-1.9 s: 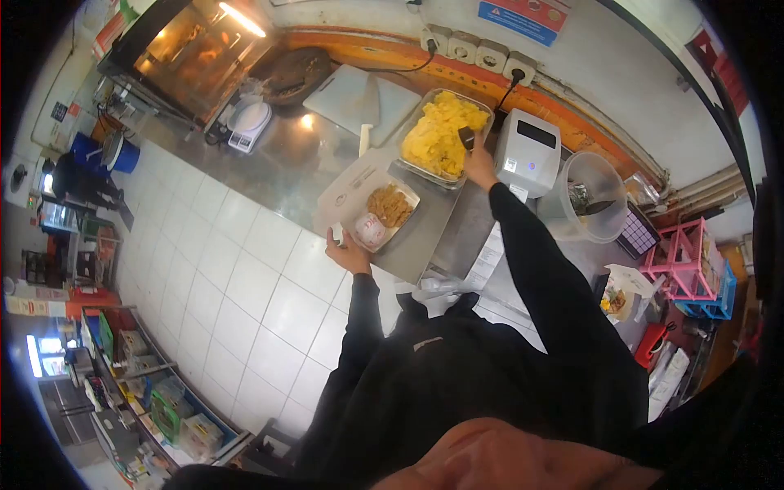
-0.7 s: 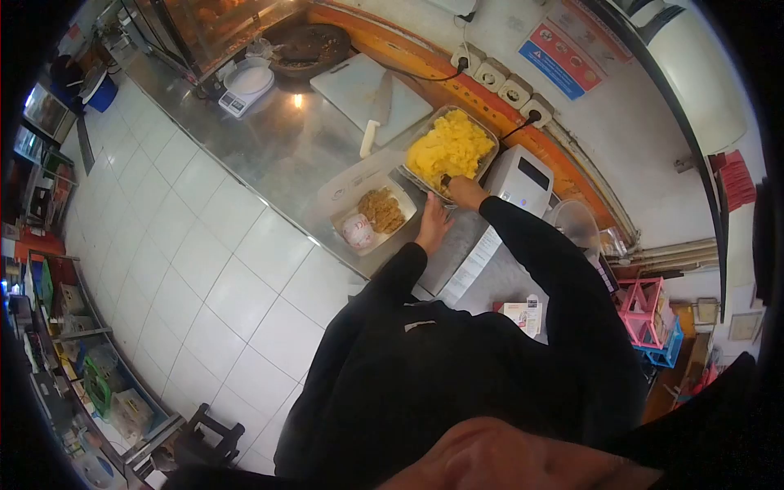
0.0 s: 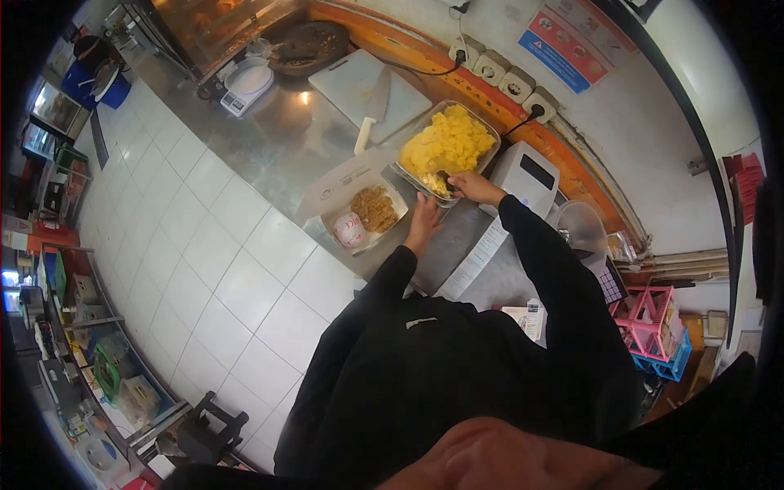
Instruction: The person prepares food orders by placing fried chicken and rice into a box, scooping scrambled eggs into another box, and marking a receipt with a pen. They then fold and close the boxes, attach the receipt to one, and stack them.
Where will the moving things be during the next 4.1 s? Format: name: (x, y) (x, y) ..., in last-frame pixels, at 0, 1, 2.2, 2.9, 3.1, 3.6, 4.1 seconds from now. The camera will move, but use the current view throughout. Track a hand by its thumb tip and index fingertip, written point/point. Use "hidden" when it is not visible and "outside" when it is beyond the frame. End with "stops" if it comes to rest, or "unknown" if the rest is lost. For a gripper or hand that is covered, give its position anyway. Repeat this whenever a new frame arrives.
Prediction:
black serving spoon: (445, 180) (443, 180) (451, 181) (450, 169) (442, 173) (400, 200) (354, 229)
left hand: (418, 193)/(434, 198) (419, 204)/(426, 207) (401, 220)/(418, 220) (347, 246)/(340, 242) (347, 248)/(347, 239) (344, 242)/(341, 219) (316, 259)/(306, 248)
right hand: (448, 180)/(451, 187) (455, 187)/(455, 175) (466, 181)/(472, 179) (467, 170)/(468, 180) (462, 174)/(461, 185) (417, 198)/(412, 205) (368, 237)/(362, 222)

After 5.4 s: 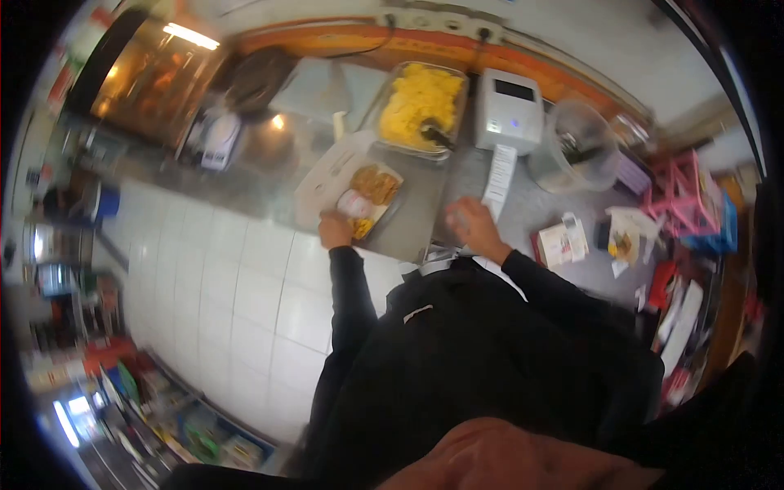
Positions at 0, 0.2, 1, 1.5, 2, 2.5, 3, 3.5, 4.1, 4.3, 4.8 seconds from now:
orange takeaway box with fried chicken and rice: (365, 197) (364, 194) (558, 263) (613, 271) (610, 268) (610, 268) (652, 269) (702, 303) stops
printed order receipt: hidden (619, 261) (619, 261) (619, 261) (619, 261) (619, 261) (619, 261) (619, 261) (647, 274) (669, 277) (689, 277)
dark sauce packet: hidden hidden hidden hidden hidden (686, 232) (627, 276) (631, 280) (631, 280) hidden hidden
left hand: (343, 213)/(328, 214) (344, 210)/(325, 207) (529, 254)/(526, 249) (608, 257)/(599, 247) (566, 174)/(556, 170) (563, 133)/(558, 128) (638, 259)/(638, 254) (600, 283)/(599, 274) (650, 281)/(648, 272) (683, 272)/(681, 268) (717, 273)/(719, 259)
right hand: (450, 222)/(451, 211) (472, 292)/(474, 289) (578, 324)/(579, 327) (687, 228)/(686, 227) (668, 196)/(671, 195) (696, 238)/(702, 242) (648, 276)/(650, 264) (635, 271)/(641, 265) (667, 278)/(677, 258) (694, 288)/(709, 269) (677, 265)/(680, 265)

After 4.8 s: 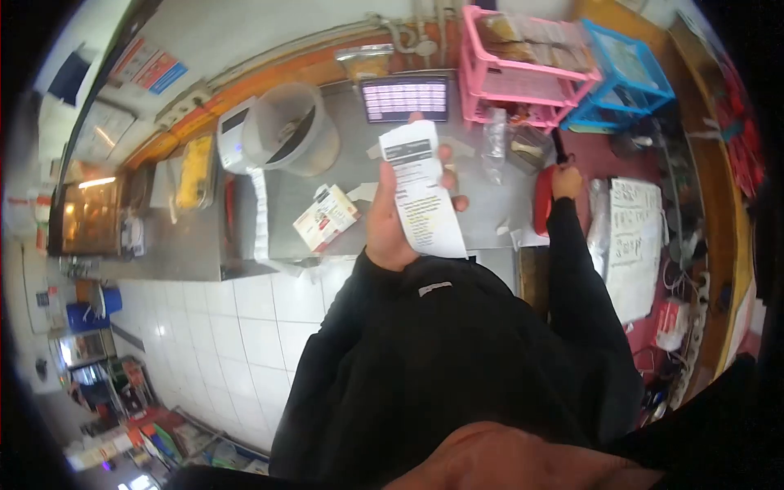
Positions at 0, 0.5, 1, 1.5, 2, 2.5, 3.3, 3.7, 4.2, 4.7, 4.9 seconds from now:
orange takeaway box with fried chicken and rice: (368, 202) (368, 202) (368, 202) (368, 202) (368, 202) (368, 202) (368, 202) (368, 202) (368, 202) (402, 211) (391, 217)
printed order receipt: (421, 190) (416, 192) (431, 181) (417, 192) (424, 201) (421, 207) (431, 211) (444, 199) (493, 203) (501, 193) (501, 193)
black pen: (559, 146) (540, 167) (490, 222) (569, 226) (521, 251) (519, 261) (522, 270) (590, 158) hidden hidden hidden
left hand: (379, 160)/(417, 120) (356, 179)/(388, 123) (392, 177)/(442, 142) (371, 183)/(426, 154) (382, 201)/(440, 165) (379, 201)/(436, 173) (392, 203)/(446, 176) (407, 184)/(456, 160) (469, 173)/(494, 188) (365, 183)/(362, 182) (378, 218)/(371, 218)
right hand: (557, 166)/(566, 162) (582, 149)/(581, 145) (455, 229)/(485, 207) (586, 211)/(531, 211) (461, 247)/(462, 233) (462, 254)/(463, 246) (473, 270)/(473, 263) (582, 149)/(576, 153) (565, 174)/(581, 168) (425, 199)/(428, 174) (423, 219)/(425, 202)

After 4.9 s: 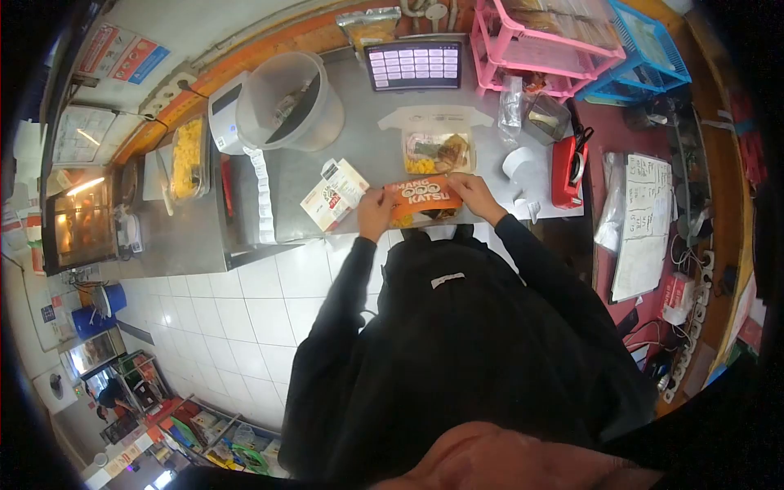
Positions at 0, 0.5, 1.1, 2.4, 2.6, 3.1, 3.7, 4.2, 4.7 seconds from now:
orange takeaway box with fried chicken and rice: (421, 200) (425, 202) (429, 203) (431, 202) (445, 202) (460, 200) (484, 185) (478, 198) (426, 202)
strip of clear tape: hidden hidden hidden hidden hidden (576, 182) (533, 207) (494, 203) hidden
left hand: (396, 195)/(387, 194) (401, 199)/(401, 196) (412, 203)/(397, 190) (429, 232)/(432, 191) (445, 227)/(439, 176) (454, 228)/(448, 176) (485, 213)/(471, 158) (483, 202)/(482, 176) (423, 227)/(421, 179)
right hand: (445, 195)/(445, 176) (453, 200)/(456, 181) (459, 197)/(468, 185) (444, 227)/(435, 194) (459, 215)/(454, 190) (582, 178)/(578, 181) (537, 208)/(533, 210) (494, 199)/(499, 218) (484, 121)/(492, 107)

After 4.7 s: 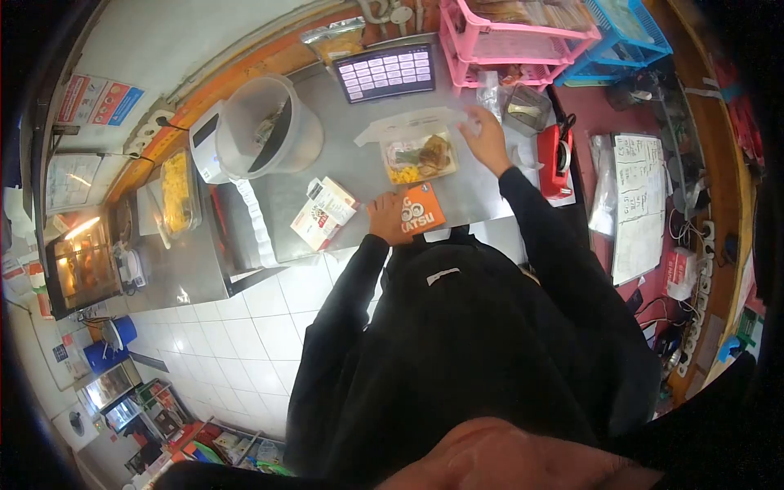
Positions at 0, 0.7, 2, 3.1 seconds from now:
orange takeaway box with a complete meal: (419, 156) (419, 150) (414, 136) (453, 136)
left hand: (412, 237)/(405, 190) (399, 156)/(395, 147) (404, 162)/(422, 148) (444, 165)/(438, 112)
right hand: (459, 124)/(467, 109) (440, 153)/(446, 133) (436, 160)/(416, 133) (568, 206)/(567, 214)

